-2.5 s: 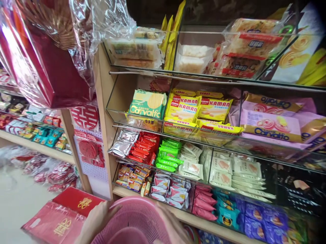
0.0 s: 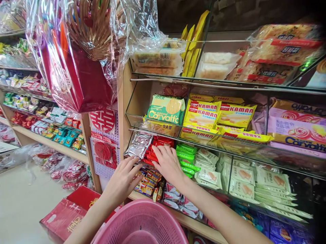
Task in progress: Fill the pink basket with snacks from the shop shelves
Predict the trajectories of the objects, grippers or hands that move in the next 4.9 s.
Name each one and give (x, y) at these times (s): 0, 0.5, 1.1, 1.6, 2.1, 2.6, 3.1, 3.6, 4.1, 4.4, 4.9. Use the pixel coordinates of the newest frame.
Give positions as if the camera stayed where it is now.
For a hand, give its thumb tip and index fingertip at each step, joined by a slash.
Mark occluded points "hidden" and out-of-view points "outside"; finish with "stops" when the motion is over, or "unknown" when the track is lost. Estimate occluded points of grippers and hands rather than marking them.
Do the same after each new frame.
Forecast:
bunch of red snack packets: (152, 155) (152, 155) (153, 155) (154, 155) (156, 155) (157, 156) (161, 168) (181, 201) (177, 225) (172, 226) (142, 232)
left hand: (141, 175)/(144, 166) (142, 173)/(144, 166) (144, 176)/(147, 170) (151, 173)/(153, 170) (148, 161)/(147, 161) (147, 165)/(148, 166) (145, 166)/(147, 167) (142, 159)/(141, 157) (169, 206)/(166, 193) (174, 212)/(165, 191) (147, 224)/(147, 218)
right hand: (155, 161)/(152, 147) (153, 160)/(153, 146) (154, 160)/(153, 142) (154, 160)/(154, 142) (156, 160)/(156, 142) (156, 162)/(162, 141) (162, 173)/(175, 149) (190, 191)/(181, 182) (182, 211)/(174, 207) (180, 212)/(171, 204) (160, 225)/(155, 218)

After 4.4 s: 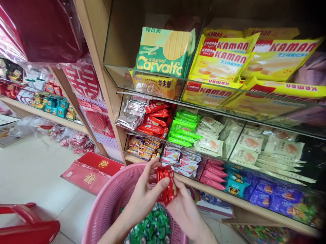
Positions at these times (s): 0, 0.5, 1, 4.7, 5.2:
bunch of red snack packets: (166, 184) (141, 187) (145, 189) hidden hidden
bunch of red snack packets: (155, 119) (155, 119) (155, 119) (160, 118) (171, 182)
left hand: (166, 178)/(159, 158) (143, 183)/(143, 178) (149, 188)/(147, 180) (151, 122)/(161, 116) (183, 199)/(172, 168)
right hand: (174, 176)/(165, 169) (155, 184)/(151, 178) (137, 220)/(140, 202) unknown

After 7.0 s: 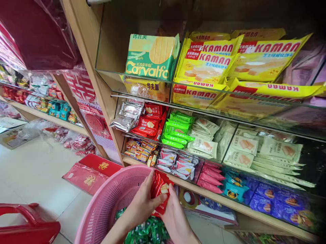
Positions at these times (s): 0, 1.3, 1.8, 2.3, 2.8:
bunch of red snack packets: (160, 192) (156, 214) (159, 213) (160, 213) hidden
left hand: (164, 194)/(154, 168) (162, 208)/(161, 190) (158, 192)/(156, 192) (156, 208)/(159, 198) (165, 203)/(159, 194)
right hand: (171, 184)/(158, 177) (166, 222)/(161, 193) (167, 221)/(162, 192) (166, 205)/(160, 197) (167, 207)/(161, 196)

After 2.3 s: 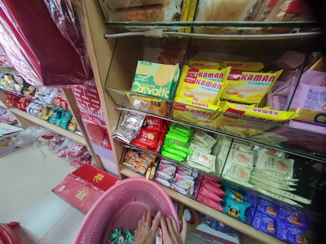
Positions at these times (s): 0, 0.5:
left hand: (154, 227)/(158, 216) (164, 222)/(158, 211)

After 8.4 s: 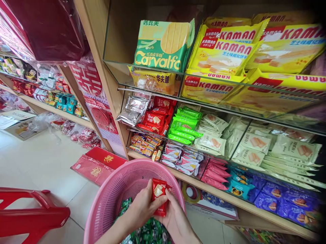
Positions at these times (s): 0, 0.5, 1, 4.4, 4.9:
bunch of red snack packets: (159, 196) (169, 185) (167, 186) hidden hidden
left hand: (165, 196)/(160, 192) (175, 191)/(166, 182) (166, 195)/(168, 179) unknown
right hand: (167, 189)/(156, 186) (175, 184)/(167, 180) (178, 189)/(172, 176) unknown

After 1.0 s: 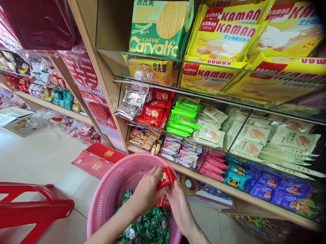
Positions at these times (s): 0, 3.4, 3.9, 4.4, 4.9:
pink plastic basket: (134, 201) (134, 201) (134, 201) (141, 190) (142, 195)
bunch of red snack packets: (166, 178) hidden hidden (167, 210) (167, 210)

